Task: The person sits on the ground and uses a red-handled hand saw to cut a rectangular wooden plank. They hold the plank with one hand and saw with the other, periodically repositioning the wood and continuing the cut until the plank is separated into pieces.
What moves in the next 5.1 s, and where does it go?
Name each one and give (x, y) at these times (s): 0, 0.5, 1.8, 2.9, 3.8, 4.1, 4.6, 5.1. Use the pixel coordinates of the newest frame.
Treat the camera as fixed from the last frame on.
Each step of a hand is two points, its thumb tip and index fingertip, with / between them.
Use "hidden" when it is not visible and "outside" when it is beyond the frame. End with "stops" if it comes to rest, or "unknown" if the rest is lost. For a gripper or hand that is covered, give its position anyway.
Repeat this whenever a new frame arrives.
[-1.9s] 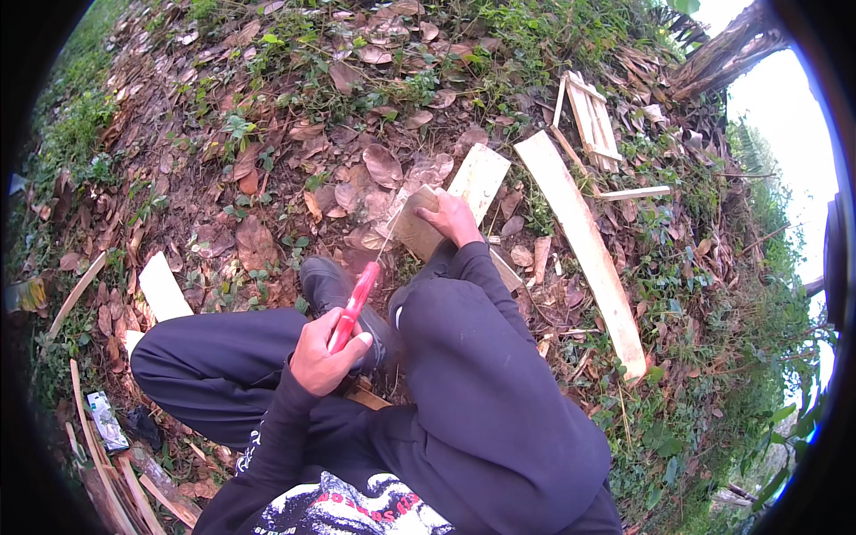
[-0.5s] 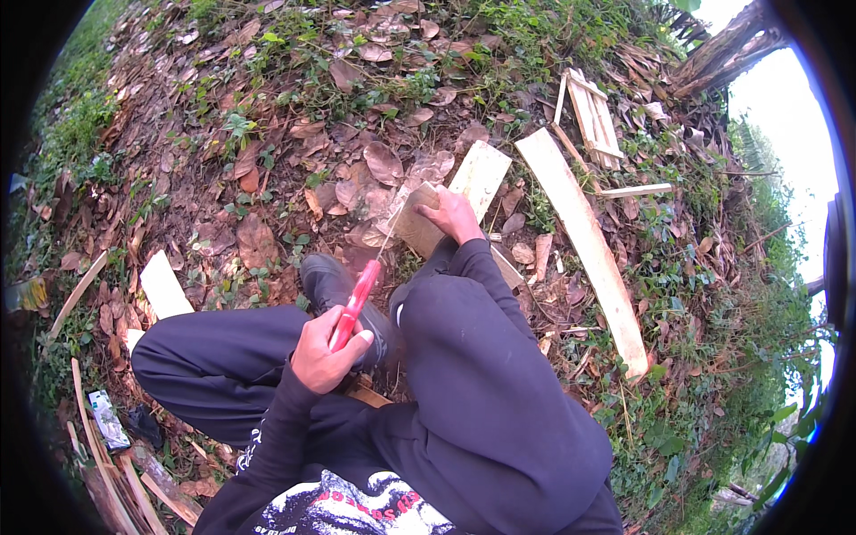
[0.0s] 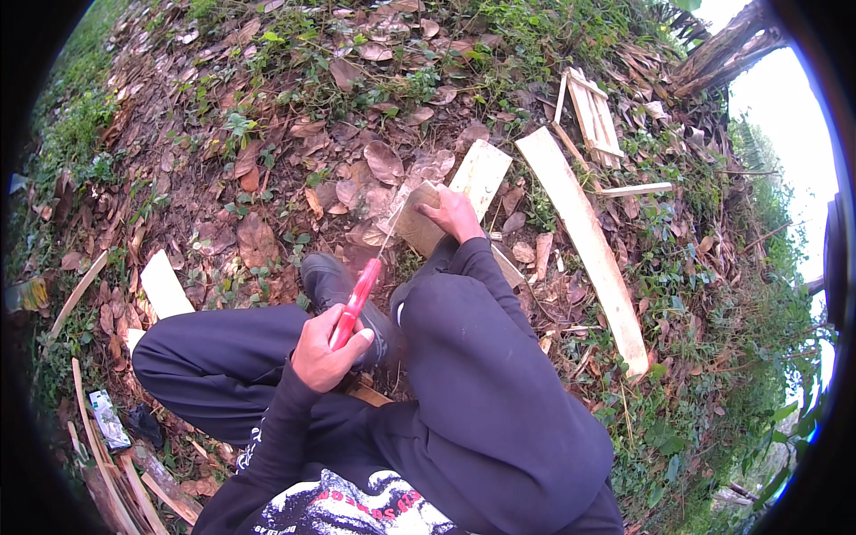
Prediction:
red-handled hand saw: (374, 262) hidden (375, 261) (382, 253) (399, 245) (416, 208) (425, 202) (426, 201)

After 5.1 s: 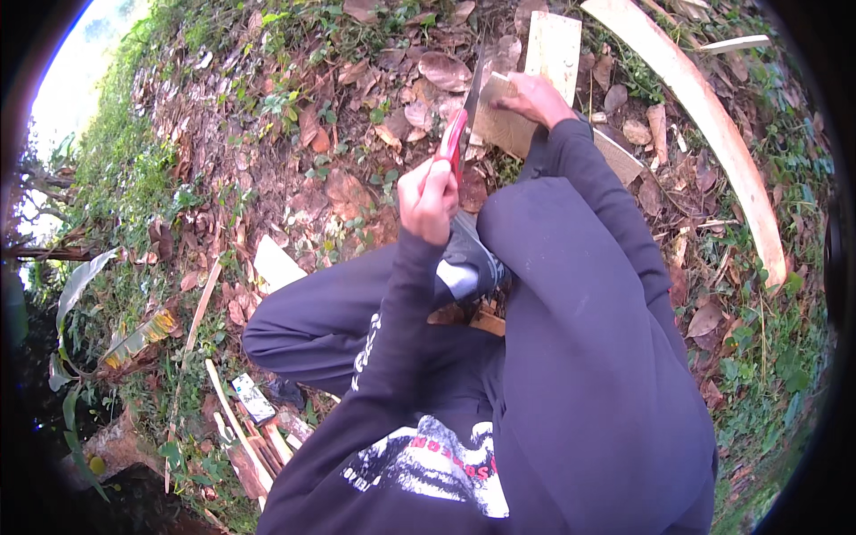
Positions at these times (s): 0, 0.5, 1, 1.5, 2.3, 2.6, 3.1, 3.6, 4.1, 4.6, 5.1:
red-handled hand saw: (465, 112) (481, 120) (473, 117) (477, 119) (405, 201) (351, 126) (381, 61) (385, 87) stops
wide brown-faced wooden plank: (526, 134) (527, 133) (517, 138) (513, 136) (498, 141) (535, 94) outside (124, 418) (204, 361) (264, 327) (264, 323)
left hand: (448, 175)/(453, 200) (468, 184)/(470, 198) (450, 193)/(454, 211) (433, 190)/(439, 215) (342, 306)/(355, 316) (287, 256)/(308, 264) (370, 143)/(354, 123) (148, 429)/(153, 410) (224, 381)/(227, 376) (285, 337)/(272, 349) (291, 333)/(277, 351)
right hand: (492, 103)/(512, 84) (500, 102)/(512, 85) (489, 109)/(506, 89) (486, 105)/(506, 89) (473, 118)/(491, 101) (511, 37)/(525, 23) unknown

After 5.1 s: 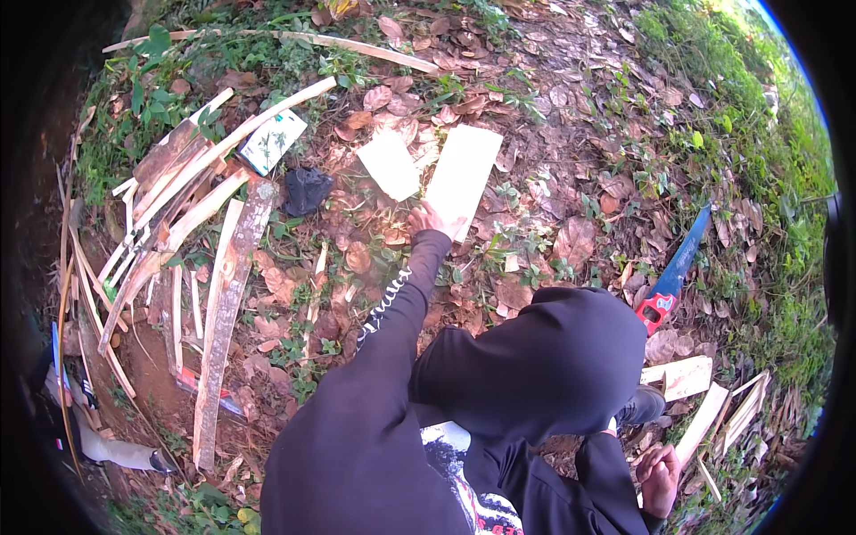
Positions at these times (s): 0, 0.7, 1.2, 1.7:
wide brown-faced wooden plank: (460, 181) (495, 166) (531, 160) (584, 191)
pale rectangular wooden plank: (485, 163) (499, 167) (524, 160) (577, 187)
left hand: (461, 222)/(417, 199) (495, 223)/(474, 195) (518, 214)/(507, 191) (562, 237)/(558, 209)
right hand: (662, 463)/(654, 463) (666, 468)/(659, 468) (673, 465)/(666, 465) (676, 473)/(669, 470)

